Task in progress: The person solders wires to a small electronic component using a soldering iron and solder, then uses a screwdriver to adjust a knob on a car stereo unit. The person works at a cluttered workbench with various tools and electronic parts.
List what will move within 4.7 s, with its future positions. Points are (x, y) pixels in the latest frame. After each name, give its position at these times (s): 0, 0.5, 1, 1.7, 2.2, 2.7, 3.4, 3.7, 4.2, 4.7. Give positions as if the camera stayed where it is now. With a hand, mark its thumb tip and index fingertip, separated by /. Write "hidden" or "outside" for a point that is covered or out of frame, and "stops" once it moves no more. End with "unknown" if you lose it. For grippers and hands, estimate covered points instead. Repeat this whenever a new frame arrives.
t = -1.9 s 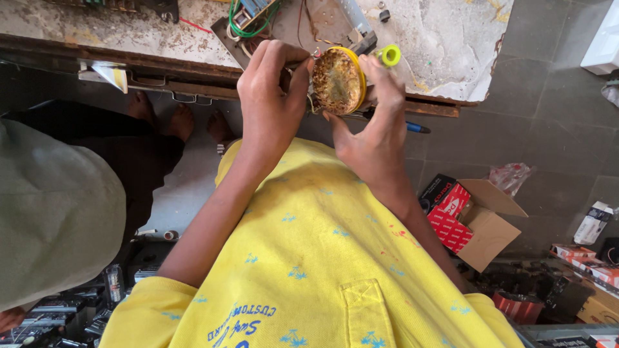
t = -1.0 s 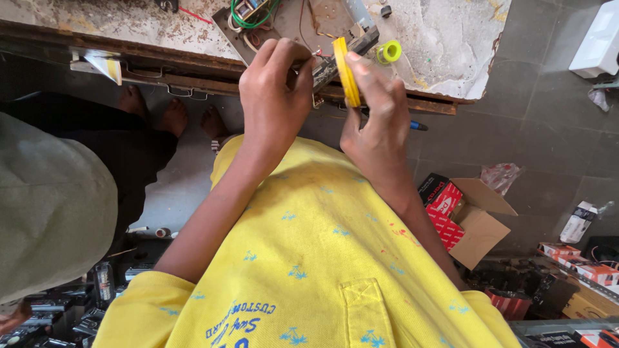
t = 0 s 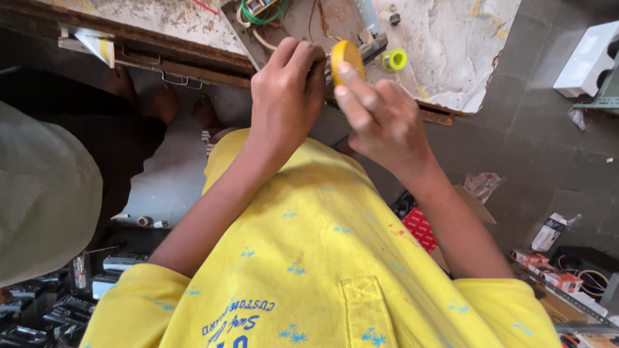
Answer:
yellow round flux tin: (347, 61) (343, 52) (440, 52) (433, 56) stops
blue soldering iron: (405, 115) (405, 115) (405, 115) (405, 115) (405, 115) (405, 115) (405, 115) (405, 115) (405, 115) (449, 127)
small potentiometer with wires: (320, 101) (320, 101) (320, 101) (323, 103) (358, 75) (338, 60) (330, 66) (327, 70) (339, 68) (345, 73)
left hand: (320, 63)/(319, 57) (319, 57)/(316, 50) (320, 52)/(319, 46) (322, 78)/(322, 75) (323, 75)/(324, 72) (319, 68)/(317, 74) (316, 73)/(310, 80) (314, 75)/(306, 83) (311, 72)/(305, 79) (307, 71)/(299, 78)
right hand: (360, 112)/(343, 91) (360, 95)/(349, 88) (417, 69)/(479, 50) (315, 117)/(320, 97) (357, 83)/(354, 81) (346, 74)/(345, 76) (337, 84)/(343, 89) (336, 85)/(341, 89) (397, 129)/(389, 132) (437, 132)/(439, 134)

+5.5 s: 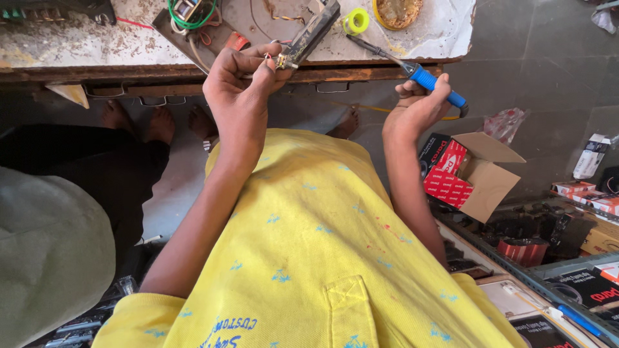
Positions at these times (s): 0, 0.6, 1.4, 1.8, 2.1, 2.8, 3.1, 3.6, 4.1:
blue soldering iron: (424, 78) hidden (291, 96) (322, 111) (318, 116) (309, 122) hidden (322, 35) (335, 23)
left hand: (268, 60)/(263, 69) (272, 61)/(267, 70) (276, 61)/(270, 72) (275, 63)/(270, 71) (275, 62)/(269, 70) (275, 60)/(270, 70) (274, 60)/(269, 70) (274, 62)/(269, 72) (277, 73)/(270, 67)
right hand: (453, 72)/(440, 71) (478, 106)/(469, 100) (411, 117)/(426, 104) (388, 136)/(416, 120) (382, 139)/(410, 123) (417, 141)/(441, 121) (420, 95)/(452, 65) (292, 67)/(300, 52) (298, 63)/(312, 55)

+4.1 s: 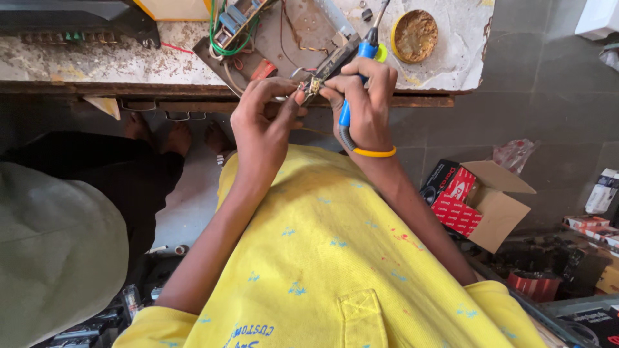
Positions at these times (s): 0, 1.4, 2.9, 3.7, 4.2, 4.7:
blue soldering iron: (364, 60) (351, 63) (363, 41) (436, 52) (420, 61) (444, 72)
neon green solder spool: (381, 52) (381, 52) (381, 52) (381, 52) (381, 52) (391, 84)
small potentiometer with wires: (313, 86) (313, 86) (318, 68) (315, 67) (314, 64) (310, 57)
left hand: (299, 96)/(293, 91) (300, 86)/(306, 76) (307, 85)/(304, 87) (303, 80)/(298, 85) (305, 77)/(300, 80) (358, 95)/(352, 75)
right hand: (319, 88)/(333, 82) (317, 81)/(321, 71) (325, 59)/(336, 57) (440, 71)/(427, 58) (378, 79)/(387, 60) (380, 99)/(404, 94)

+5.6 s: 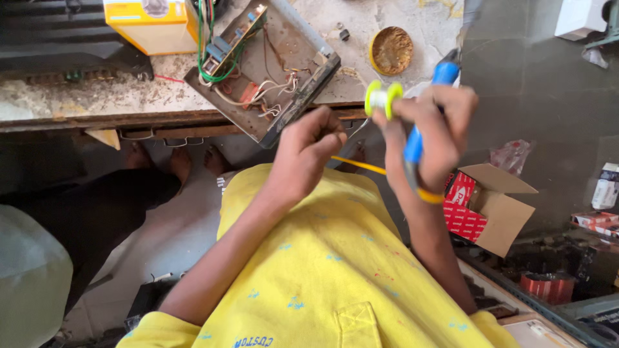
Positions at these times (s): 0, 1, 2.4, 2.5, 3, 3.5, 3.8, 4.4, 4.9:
blue soldering iron: (440, 85) (428, 152) (419, 140) (423, 143) (446, 124) (444, 111) (460, 122) (430, 103) (341, 59)
neon green solder spool: (383, 100) (359, 52) stops
left hand: (340, 134)/(334, 134) (270, 94)/(264, 86) (272, 85)/(268, 76) (284, 92)/(268, 77) (285, 91)/(279, 71) (289, 91)/(283, 78) (273, 80)/(268, 79) (262, 85)/(272, 71) (284, 99)/(289, 90)
right hand: (384, 112)/(397, 108) (446, 157)/(439, 156) (441, 145)/(439, 142) (448, 147)/(444, 144) (486, 134)/(476, 131) (487, 121)/(475, 118) (504, 135)/(490, 131) (473, 115)/(461, 113) (308, 85)/(311, 72)

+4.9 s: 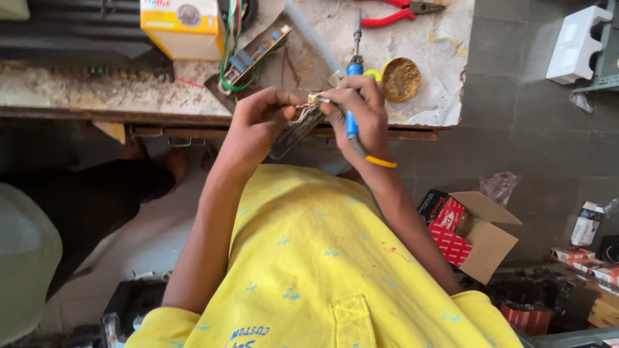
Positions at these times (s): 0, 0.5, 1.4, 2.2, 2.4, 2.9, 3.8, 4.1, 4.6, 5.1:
blue soldering iron: (354, 82) (347, 88) (344, 98) (345, 109) (344, 110) (347, 113) (376, 181) (371, 181) (377, 179) (388, 178)
left hand: (294, 113)/(300, 105) (295, 105)/(292, 100) (303, 112)/(294, 103) (309, 113)/(299, 107) (305, 108)/(297, 105) (306, 109)/(298, 108) (310, 105)/(306, 93) (310, 107)/(305, 95) (310, 107)/(305, 100) (310, 107)/(305, 102)
right hand: (321, 103)/(325, 91) (323, 95)/(322, 91) (317, 92)/(321, 91) (319, 91)/(321, 89) (320, 90)/(323, 88) (322, 90)/(326, 88) (394, 201)/(394, 195) (382, 180)/(383, 174) (391, 201)/(392, 194) (402, 195)/(403, 183)

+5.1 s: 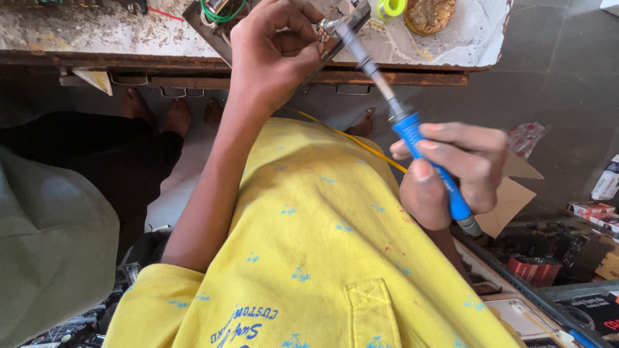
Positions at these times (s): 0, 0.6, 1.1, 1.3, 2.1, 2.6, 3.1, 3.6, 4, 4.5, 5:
blue soldering iron: (410, 130) (369, 28) (365, 34) (370, 31) (366, 28) (358, 27) (360, 21) (361, 25) (358, 30) (509, 66) (465, 101)
small potentiometer with wires: (327, 28) (321, 42) (324, 45) (328, 42) (322, 35) (319, 29) (321, 17) (322, 16) (321, 19) (316, 24) (312, 24)
left hand: (316, 44)/(309, 37) (311, 57)/(306, 53) (316, 58)/(311, 52) (318, 54)/(312, 41) (313, 46)/(309, 33) (310, 44)/(295, 55) (312, 37)/(308, 39) (312, 33)/(316, 25) (312, 36)/(316, 27) (308, 38)/(308, 35) (304, 39)/(304, 35)
right hand: (427, 152)/(429, 137) (329, 31)/(336, 17) (328, 33)/(341, 34) (332, 29)/(348, 30) (328, 22)/(346, 23) (327, 7)/(344, 17) outside/(348, 7) outside/(349, 6) (331, 2)/(345, 5) (566, 67)/(538, 66) (497, 96)/(489, 106)

